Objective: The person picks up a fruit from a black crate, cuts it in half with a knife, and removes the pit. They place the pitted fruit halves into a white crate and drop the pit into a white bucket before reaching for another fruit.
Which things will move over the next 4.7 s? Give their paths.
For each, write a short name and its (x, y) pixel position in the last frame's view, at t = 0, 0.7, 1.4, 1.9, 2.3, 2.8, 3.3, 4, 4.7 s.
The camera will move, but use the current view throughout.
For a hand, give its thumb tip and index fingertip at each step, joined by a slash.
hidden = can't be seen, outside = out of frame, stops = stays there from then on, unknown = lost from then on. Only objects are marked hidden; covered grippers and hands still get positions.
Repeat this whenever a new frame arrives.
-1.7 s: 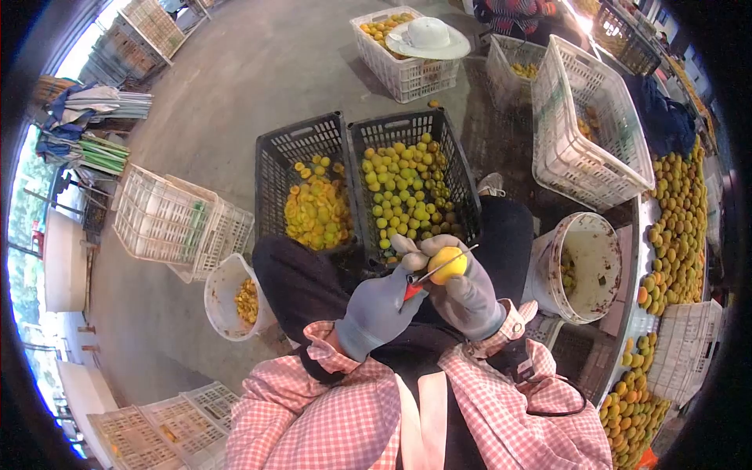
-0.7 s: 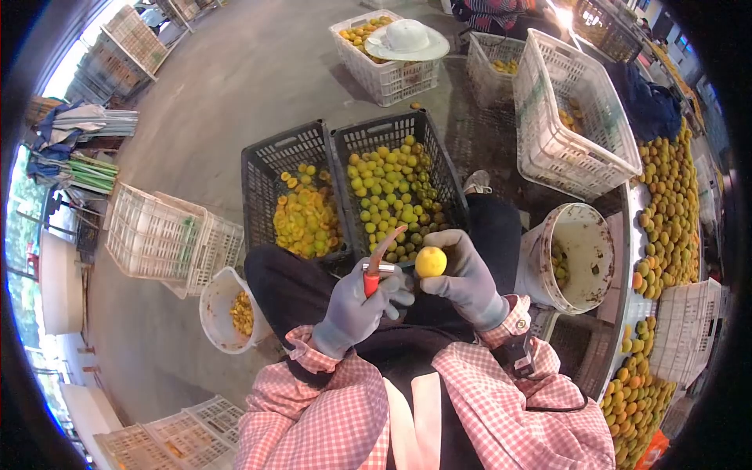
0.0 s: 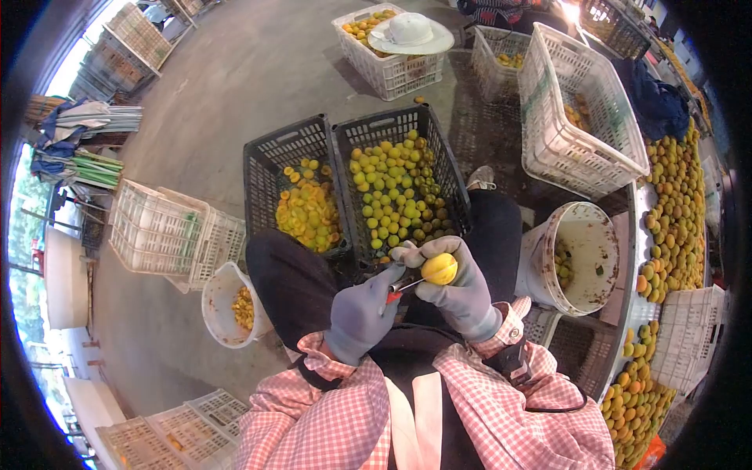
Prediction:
red-handled curved knife: (396, 289) (419, 269) (392, 267) (355, 246) (390, 259) (405, 291) (399, 287) (400, 263) (406, 264)
yellow fruit, cut down to the half with the pit: (439, 269) (451, 247) (409, 244) (415, 246) (409, 270) (398, 302) (398, 293) (406, 264) (419, 260)
left hand: (396, 297)/(398, 265) (419, 283)/(410, 261) (398, 278)/(385, 263) (373, 267)/(372, 248) (409, 282)/(396, 247) (412, 318)/(402, 275) (414, 313)/(393, 273) (420, 275)/(404, 246) (433, 284)/(420, 239)
right hand: (422, 297)/(429, 250) (451, 260)/(433, 232) (407, 250)/(398, 223) (432, 228)/(410, 233) (421, 241)/(391, 257) (397, 276)/(381, 275) (401, 258)/(381, 269) (421, 227)/(401, 243) (440, 234)/(412, 246)

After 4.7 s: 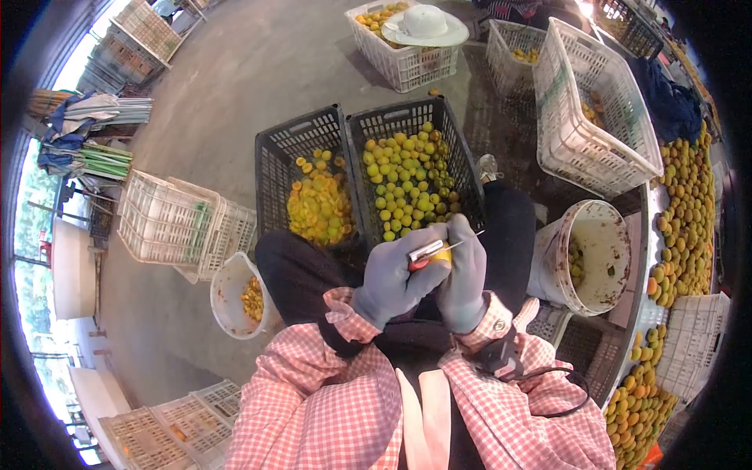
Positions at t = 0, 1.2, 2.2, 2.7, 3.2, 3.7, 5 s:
red-handled curved knife: (425, 257) (440, 271) (411, 209) hidden hidden hidden (387, 177)
yellow fruit, cut down to the half with the pit: (438, 254) (443, 257) (440, 229) (443, 237) (442, 253) (455, 228) (378, 202)
left hand: (452, 279)/(440, 232) (450, 287)/(436, 242) (414, 210)/(419, 226) (449, 248)/(424, 211) (463, 266)/(425, 245) (354, 197)/(384, 238) (333, 182)/(348, 188)
right hand: (461, 227)/(431, 239) (443, 222)/(426, 238) (447, 207)/(431, 220) (453, 210)/(431, 214) (448, 224)/(429, 224) (462, 195)/(446, 219) (384, 201)/(379, 193)

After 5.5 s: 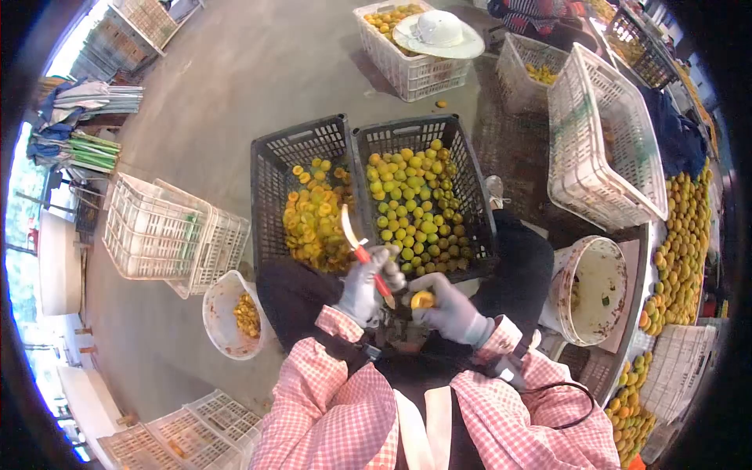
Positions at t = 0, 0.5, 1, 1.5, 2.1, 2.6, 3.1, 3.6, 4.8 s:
red-handled curved knife: (358, 250) (382, 280) (376, 307) (376, 328) (390, 300) (375, 317) (385, 337) (372, 340) (394, 362)
yellow fruit, cut down to the half with the pit: (422, 301) (422, 354) (425, 344) (431, 357) (434, 357) (436, 358) (437, 360) (438, 360) (433, 375)
left hand: (384, 252)/(395, 251) (413, 283)/(433, 276) (381, 286)/(415, 274) (385, 314)/(427, 309) (382, 279)/(394, 254) (398, 313)/(430, 305) (419, 343)/(440, 334) (391, 333)/(423, 334) (438, 368)/(441, 369)
right hand: (416, 310)/(412, 291) (414, 345)/(401, 341) (415, 352)/(417, 335) (419, 369)/(411, 353) (431, 336)/(432, 320) (425, 372)/(418, 352) (425, 370)/(420, 352) (424, 369)/(418, 353) (411, 386)/(419, 359)

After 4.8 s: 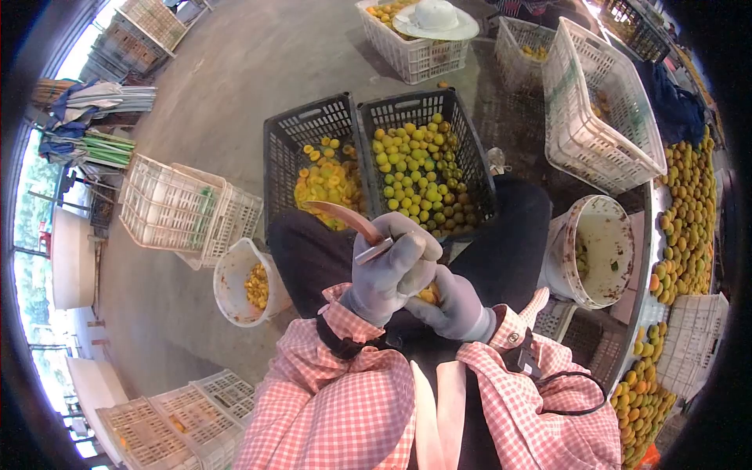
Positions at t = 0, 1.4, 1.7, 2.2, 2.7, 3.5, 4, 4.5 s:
red-handled curved knife: (376, 239) (367, 225) (377, 201) (376, 214) (385, 196) (234, 267) (272, 265) (367, 170)
yellow fruit, cut down to the half with the pit: (428, 294) (421, 285) (422, 276) (428, 280) (429, 266) (474, 233) (441, 208) (400, 180)
left hand: (419, 241)/(425, 253) (403, 218)/(417, 229) (406, 194)/(423, 210) (408, 201)/(426, 214) (408, 183)/(424, 199) (231, 257)/(242, 246) (280, 272)/(278, 275) (318, 276)/(312, 262)
right hand: (405, 306)/(412, 276) (419, 280)/(409, 261) (439, 246)/(411, 270) (442, 251)/(423, 256) (438, 240)/(424, 248) (481, 205)/(458, 207) (331, 250)/(326, 244) (384, 169)/(367, 142)

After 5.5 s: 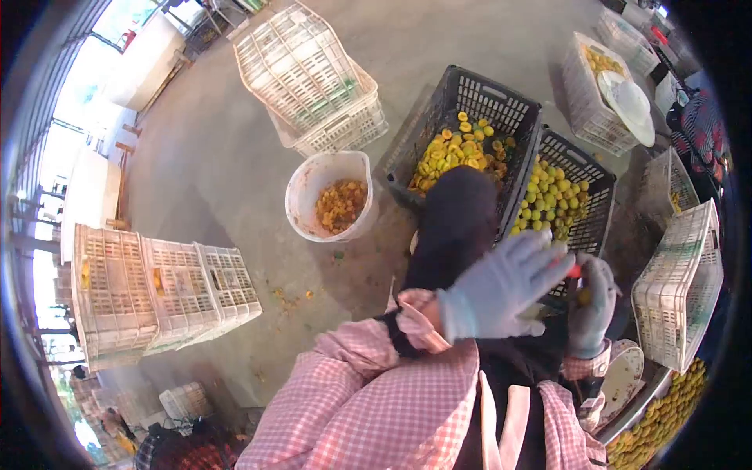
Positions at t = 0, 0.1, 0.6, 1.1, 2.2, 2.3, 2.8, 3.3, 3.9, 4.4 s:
red-handled curved knife: (575, 271) (572, 268) (558, 250) (576, 280) (609, 267) (612, 274) (613, 293) (617, 309) (605, 321) (620, 322)
yellow fruit, cut down to the half with the pit: (584, 296) (588, 294) (605, 286) (586, 312) (562, 334) (564, 340) (569, 336) (574, 345) stops
left hand: (540, 322)/(567, 251) (547, 329)/(573, 269) (576, 268)/(582, 249) (589, 292)/(588, 282) (621, 278)/(622, 275) (622, 288)/(624, 287) (628, 301)/(630, 295) (626, 324)/(620, 325) (618, 345)/(604, 330) (629, 345)/(610, 344)
right hand: (588, 271)/(583, 259) (571, 290)/(569, 277) (612, 293)/(610, 270) (585, 319)/(587, 295) (560, 334)/(551, 319) (563, 342)/(554, 324) (567, 344)/(561, 318) (568, 349)/(566, 321) (557, 347)/(559, 326) (561, 352)/(562, 326)

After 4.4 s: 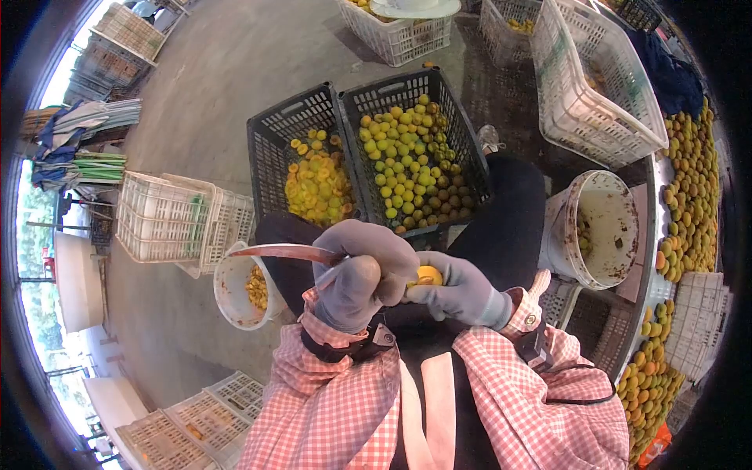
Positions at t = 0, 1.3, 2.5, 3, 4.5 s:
red-handled curved knife: (329, 257) (362, 272) (325, 150) (318, 147) (324, 168)
left hand: (355, 272)/(390, 268) (405, 288)/(416, 263) (330, 143)/(347, 153) (328, 143)/(343, 154) (340, 164)/(349, 167)
right hand: (412, 291)/(404, 264) (400, 306)/(392, 275) (448, 157)/(445, 153) (411, 185)/(416, 182) (432, 219)/(426, 219)

